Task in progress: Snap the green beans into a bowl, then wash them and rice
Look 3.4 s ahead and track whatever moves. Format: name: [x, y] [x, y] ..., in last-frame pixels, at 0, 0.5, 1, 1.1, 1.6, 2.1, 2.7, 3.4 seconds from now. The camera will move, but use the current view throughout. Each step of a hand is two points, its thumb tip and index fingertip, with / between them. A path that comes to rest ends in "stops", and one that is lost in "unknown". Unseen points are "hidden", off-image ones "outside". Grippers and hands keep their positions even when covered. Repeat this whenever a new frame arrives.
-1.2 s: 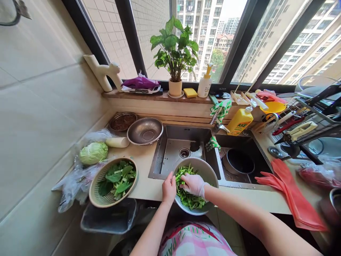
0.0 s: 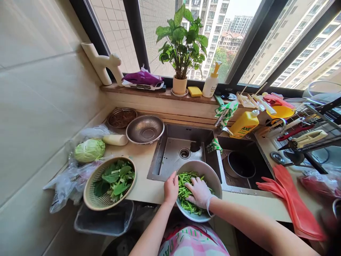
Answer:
metal mixing bowl: [198, 191] [198, 194] [197, 191] [198, 192] [196, 193] [198, 194] [199, 198] [232, 205]
snapped green beans: [191, 193] [191, 195] [192, 196] [193, 192] [191, 197] [194, 193] [193, 198] [223, 209]
left hand: [177, 177]/[178, 172] [175, 184]/[173, 177] [174, 179]/[175, 174] [175, 179]/[176, 174] [175, 177]/[176, 172] [176, 176]/[177, 171] [178, 178]/[177, 171] [207, 182]/[211, 177]
right hand: [187, 200]/[186, 186] [192, 193]/[189, 178] [183, 202]/[186, 194] [185, 203]/[186, 195] [185, 180]/[189, 176] [184, 205]/[185, 189] [191, 183]/[192, 177] [212, 202]/[210, 194]

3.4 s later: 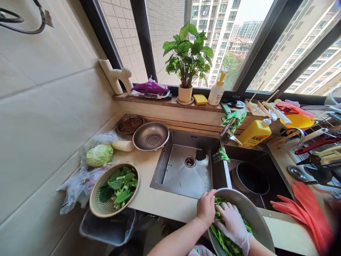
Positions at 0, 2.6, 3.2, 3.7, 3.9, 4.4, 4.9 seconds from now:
metal mixing bowl: [240, 226] hidden hidden [218, 210] [220, 209] [218, 208] [220, 206]
snapped green beans: [229, 229] hidden hidden hidden [209, 203] [211, 208] [214, 204]

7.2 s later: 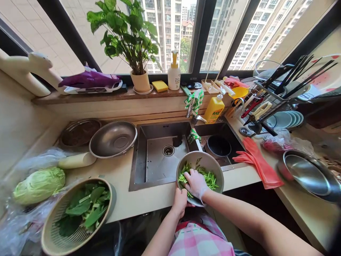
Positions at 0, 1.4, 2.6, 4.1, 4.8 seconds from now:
metal mixing bowl: [200, 178] [205, 174] [202, 175] [200, 173] [205, 176]
left hand: [188, 188]/[184, 180] [192, 187]/[188, 182] [194, 189]/[190, 185] [194, 186]/[190, 179] [197, 190]/[197, 188]
right hand: [186, 182]/[187, 176] [184, 175]/[187, 176] [185, 171]/[187, 171] [202, 161]/[204, 160] [189, 174]/[191, 175]

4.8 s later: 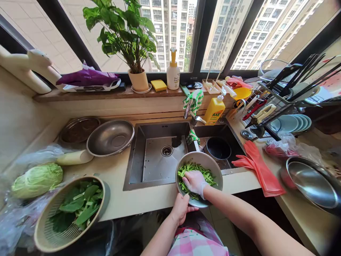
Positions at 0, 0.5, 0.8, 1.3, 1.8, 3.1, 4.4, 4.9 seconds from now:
metal mixing bowl: [199, 179] [198, 178] [198, 175] [197, 172] [197, 174] [192, 186] [168, 253] [167, 253]
snapped green beans: [196, 178] [194, 182] [193, 179] [193, 175] [192, 176] [185, 191] [166, 252] [165, 254]
left hand: [190, 194]/[191, 191] [191, 193]/[191, 190] [192, 192]/[192, 190] [192, 190]/[193, 188] [191, 189]/[182, 178] [181, 212]/[177, 192] outside outside
right hand: [183, 177]/[186, 178] [186, 168]/[188, 165] [187, 186]/[190, 180] [183, 168]/[186, 171] [202, 163]/[204, 161] [193, 194]/[190, 186] [181, 203]/[182, 202] unknown

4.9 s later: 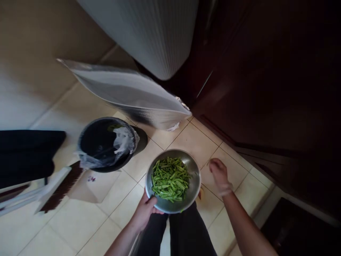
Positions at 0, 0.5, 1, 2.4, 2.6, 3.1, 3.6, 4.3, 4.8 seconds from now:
metal mixing bowl: [173, 181] outside hidden hidden hidden hidden hidden hidden hidden

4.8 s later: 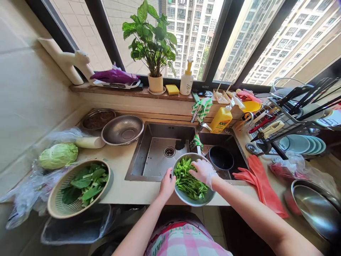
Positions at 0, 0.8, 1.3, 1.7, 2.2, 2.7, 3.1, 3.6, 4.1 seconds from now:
metal mixing bowl: [194, 179] [196, 179] [198, 181] [200, 185] [200, 188] [202, 188] [201, 187] stops
snapped green beans: [190, 179] [191, 179] [193, 185] [195, 185] [195, 189] [197, 188] [197, 188] [198, 190] [196, 186]
left hand: [176, 176]/[174, 168] [176, 169]/[178, 163] [176, 169]/[179, 166] [179, 169]/[182, 166] [178, 177]/[179, 172] [180, 171]/[183, 168] [181, 170]/[183, 167] [181, 170]/[183, 167] [184, 168]/[184, 165]
right hand: [187, 172]/[190, 167] [184, 182]/[184, 175] [183, 171]/[185, 167] [192, 195]/[189, 189] [186, 180]/[186, 171] [194, 202]/[190, 190] [185, 183]/[187, 180] [187, 180]/[191, 175] [187, 175]/[191, 177]

